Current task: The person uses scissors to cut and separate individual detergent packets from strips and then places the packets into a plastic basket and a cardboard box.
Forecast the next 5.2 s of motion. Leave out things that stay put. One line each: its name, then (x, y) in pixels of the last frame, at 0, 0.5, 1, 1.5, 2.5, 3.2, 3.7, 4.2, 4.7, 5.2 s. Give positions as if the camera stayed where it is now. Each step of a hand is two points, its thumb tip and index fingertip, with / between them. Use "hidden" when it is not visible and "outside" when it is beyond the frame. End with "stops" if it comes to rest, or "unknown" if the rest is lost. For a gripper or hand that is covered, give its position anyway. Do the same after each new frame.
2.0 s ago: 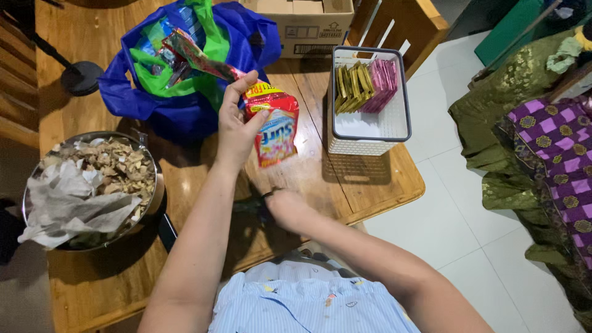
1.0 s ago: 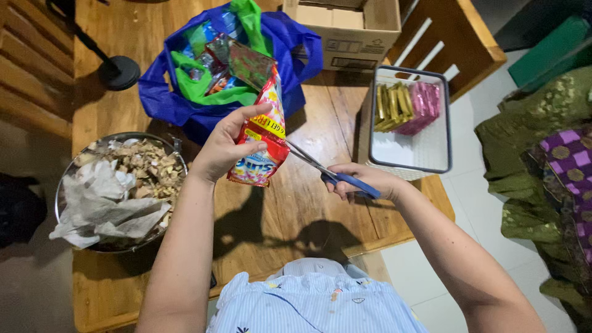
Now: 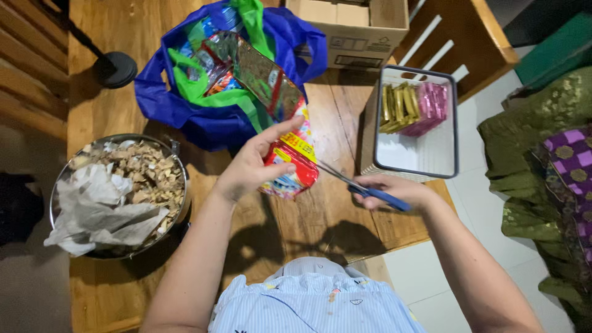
blue-handled scissors: (356, 186) (448, 182) (428, 222) (388, 207) (394, 233) (348, 216) (383, 243) (316, 233) (351, 246) (367, 258)
strip of red Surf detergent packets: (291, 134) (393, 124) (316, 155) (287, 157) (296, 158) (302, 159) (302, 159) (302, 159) (302, 159) (310, 160)
left hand: (292, 172)/(299, 123) (397, 155)/(401, 100) (379, 187)/(375, 183) (351, 194)/(344, 183) (326, 217)/(321, 217) (183, 176)/(182, 173) (249, 175)/(249, 171) (179, 183)/(170, 187) (266, 215)/(258, 216) (350, 210)/(353, 204)
right hand: (365, 210)/(362, 202) (424, 206)/(414, 192) (415, 229)/(419, 219) (399, 217)/(403, 206) (387, 234)/(382, 243) (342, 221)/(340, 229) (367, 246)/(368, 254) (327, 250)/(334, 233) (342, 253)/(356, 259) (369, 255)/(356, 274)

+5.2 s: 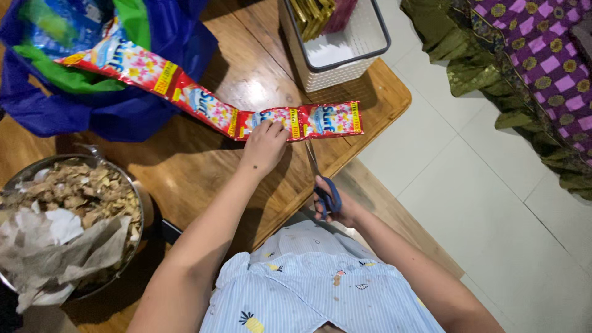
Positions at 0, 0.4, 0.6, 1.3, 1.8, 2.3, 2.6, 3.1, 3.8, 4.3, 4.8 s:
blue-handled scissors: (320, 180) (314, 174) (313, 170) (309, 166) (309, 167) (308, 157) (309, 153) (310, 147) (294, 176) (272, 175) (261, 159)
strip of red Surf detergent packets: (208, 108) (207, 108) (209, 108) (207, 107) (208, 107) (209, 107) (209, 106) (210, 106) (191, 98) (195, 94) (198, 96)
left hand: (284, 142)/(284, 135) (295, 142)/(295, 136) (296, 143)/(295, 139) (294, 147)/(293, 143) (295, 146)/(294, 142) (291, 150)/(295, 142) (294, 150)/(295, 142) (295, 150)/(296, 143) (225, 126)/(209, 125) (241, 119)/(242, 118) (244, 123)/(245, 120)
right hand: (320, 177)/(316, 199) (313, 175)/(308, 193) (312, 169)/(306, 189) (306, 163)/(301, 185) (306, 165)/(303, 188) (305, 151)/(301, 175) (307, 148)/(304, 174) (307, 144)/(306, 169) (291, 171)/(289, 194) (274, 171)/(266, 198) (259, 153)/(250, 176)

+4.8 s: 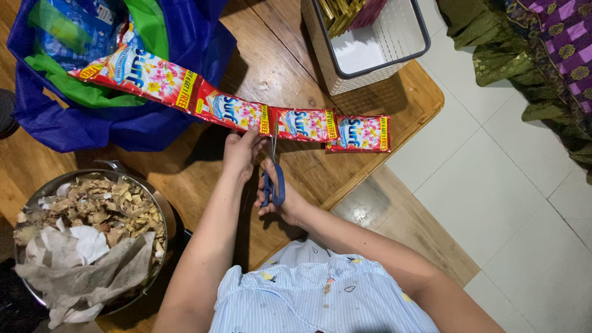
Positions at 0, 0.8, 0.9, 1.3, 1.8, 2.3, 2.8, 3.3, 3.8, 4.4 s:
blue-handled scissors: (274, 167) (274, 167) (274, 167) (276, 160) (277, 154) (279, 142) (280, 141) (367, 147) (407, 132) (410, 149)
strip of red Surf detergent packets: (208, 102) (206, 100) (206, 100) (207, 99) (207, 99) (208, 99) (179, 84) (168, 80) stops
single red Surf detergent packet: hidden hidden hidden hidden hidden (305, 131) (305, 131) (305, 131) (311, 127) (358, 135)
left hand: (256, 127)/(257, 123) (255, 127)/(256, 123) (255, 127)/(257, 123) (258, 127)/(260, 126) (259, 126)/(262, 125) (259, 127)/(263, 124) (259, 128)/(262, 125) (272, 143)/(259, 141) (285, 124)/(289, 118) (328, 143)/(320, 136)
right hand: (272, 162)/(262, 185) (270, 164)/(264, 188) (270, 163)/(263, 187) (272, 152)/(264, 177) (274, 148)/(266, 174) (276, 137)/(268, 164) (276, 136)/(273, 161) (354, 144)/(369, 143) (381, 135)/(391, 136) (387, 149)/(394, 152)

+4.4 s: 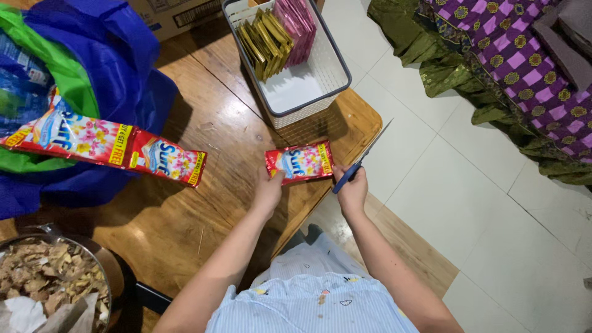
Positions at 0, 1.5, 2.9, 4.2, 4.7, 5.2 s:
blue-handled scissors: (357, 164) (278, 158) (336, 157) (281, 214) (280, 217) (277, 196)
strip of red Surf detergent packets: (106, 142) (138, 163) (170, 188) stops
single red Surf detergent packet: (299, 161) (301, 138) stops
left hand: (282, 171)/(274, 166) (233, 184)/(236, 185) (262, 198)/(255, 189) stops
right hand: (336, 167)/(344, 169) (252, 173)/(263, 164) (325, 167)/(336, 161) (279, 211)/(277, 233) (274, 214)/(279, 236) (273, 195)/(275, 218)

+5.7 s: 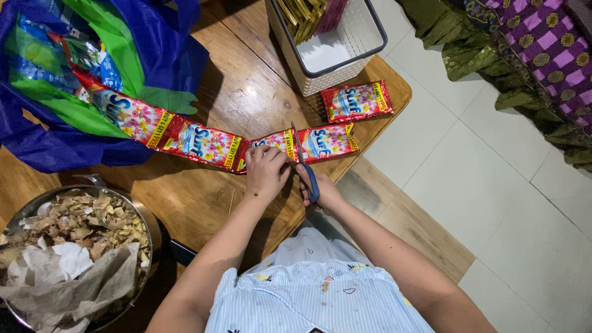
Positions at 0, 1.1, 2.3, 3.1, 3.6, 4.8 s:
blue-handled scissors: (302, 165) (372, 104) (312, 188) (290, 180) (287, 179) (274, 166)
strip of red Surf detergent packets: (190, 139) (170, 143) (173, 155) (174, 155) (171, 155) (162, 149)
single red Surf detergent packet: (328, 142) (326, 123) (352, 101) stops
left hand: (289, 167)/(286, 160) (271, 152)/(276, 139) (250, 166)/(250, 150) (252, 171)/(249, 158) stops
right hand: (299, 166)/(302, 188) (348, 119)/(362, 115) (307, 190)/(319, 207) (283, 178)/(290, 195) (281, 180)/(290, 197) (269, 166)/(282, 185)

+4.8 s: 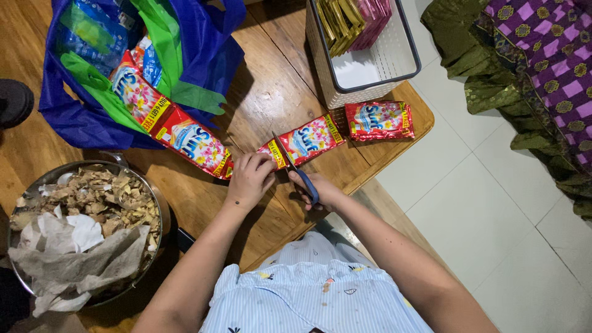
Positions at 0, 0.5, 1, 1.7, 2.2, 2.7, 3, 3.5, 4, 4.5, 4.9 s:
blue-handled scissors: (296, 172) (332, 174) (420, 154) (419, 151) (297, 167) (304, 165) (350, 148) (414, 152) (435, 127) (432, 106) (402, 159)
strip of red Surf detergent packets: (190, 139) (184, 133) (184, 133) (184, 133) (181, 131) (185, 140) (218, 144) (256, 161) (284, 154) (254, 158) (260, 156)
single red Surf detergent packet: (311, 139) (313, 139) (329, 141) (394, 128) (381, 118) (381, 118) (381, 118) (381, 118) (381, 118) hidden hidden
single red Surf detergent packet: hidden hidden hidden hidden (253, 175) (260, 174) (378, 147) (377, 151) (389, 131) (384, 118) (384, 118)
left hand: (272, 177)/(273, 165) (292, 166)/(287, 144) (314, 164)/(313, 125) (351, 147)/(344, 142) (221, 146)/(220, 126) (237, 148)/(227, 147) (270, 141)/(264, 144) (314, 145)/(297, 143) (307, 141)/(289, 134) (266, 148)/(258, 141) (273, 178)/(266, 166)
right hand: (291, 171)/(301, 192) (320, 172)/(323, 177) (407, 150)/(400, 160) (401, 150)/(400, 156) (284, 187)/(302, 178) (280, 178)/(296, 170) (316, 162)/(334, 155) (391, 156)/(413, 161) (402, 130)/(421, 127) (412, 112)/(428, 117) (391, 156)/(391, 155)

